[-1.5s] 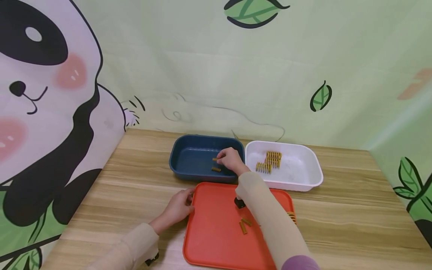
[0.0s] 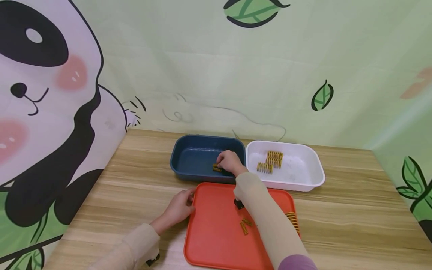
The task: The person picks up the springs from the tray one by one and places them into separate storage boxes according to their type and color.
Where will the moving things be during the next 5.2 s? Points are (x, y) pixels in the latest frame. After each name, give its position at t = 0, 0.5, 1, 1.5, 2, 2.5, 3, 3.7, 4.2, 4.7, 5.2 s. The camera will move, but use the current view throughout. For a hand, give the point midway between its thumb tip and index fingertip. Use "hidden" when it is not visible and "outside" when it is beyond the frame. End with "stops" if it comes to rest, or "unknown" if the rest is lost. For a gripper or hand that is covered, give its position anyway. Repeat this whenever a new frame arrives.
right hand: (215, 162) (215, 161) (216, 159) (218, 159) (219, 159) (218, 162) (219, 166) (223, 168) (229, 172) (235, 174) (241, 179)

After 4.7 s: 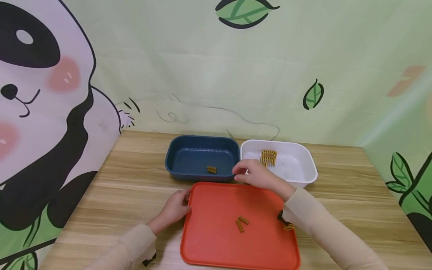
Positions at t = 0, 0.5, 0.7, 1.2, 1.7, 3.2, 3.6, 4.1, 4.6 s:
right hand: (229, 173) (235, 177) (238, 179) (243, 184) (248, 190) (265, 200) (270, 202) (272, 208) (274, 213)

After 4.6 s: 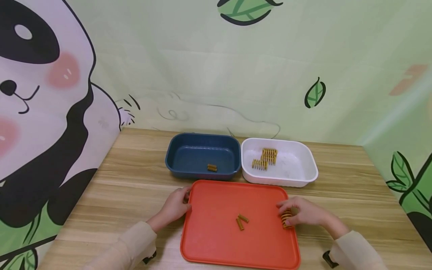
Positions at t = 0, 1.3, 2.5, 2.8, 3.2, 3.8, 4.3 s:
large yellow spring: (287, 217) (283, 214) (280, 208) (280, 208) (280, 205) (281, 200) (282, 193)
right hand: (274, 212) (273, 207) (272, 201) (272, 202) (273, 199) (274, 194) (273, 189)

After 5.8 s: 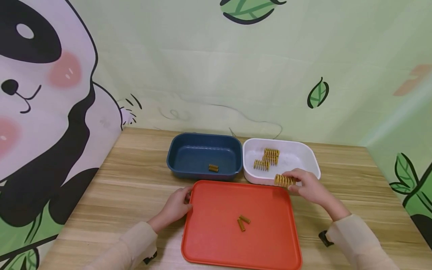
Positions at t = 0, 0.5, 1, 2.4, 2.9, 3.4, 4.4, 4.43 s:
large yellow spring: (285, 181) (283, 175) (283, 172) (281, 165) stops
right hand: (278, 178) (276, 173) (276, 169) (274, 163) stops

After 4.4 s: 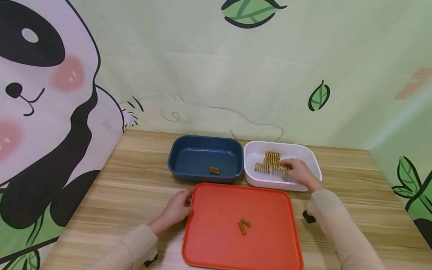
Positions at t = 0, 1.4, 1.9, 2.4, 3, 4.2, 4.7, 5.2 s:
right hand: (274, 166) (273, 168) (273, 167) (276, 167) (278, 167) (279, 171) (278, 174) (278, 180)

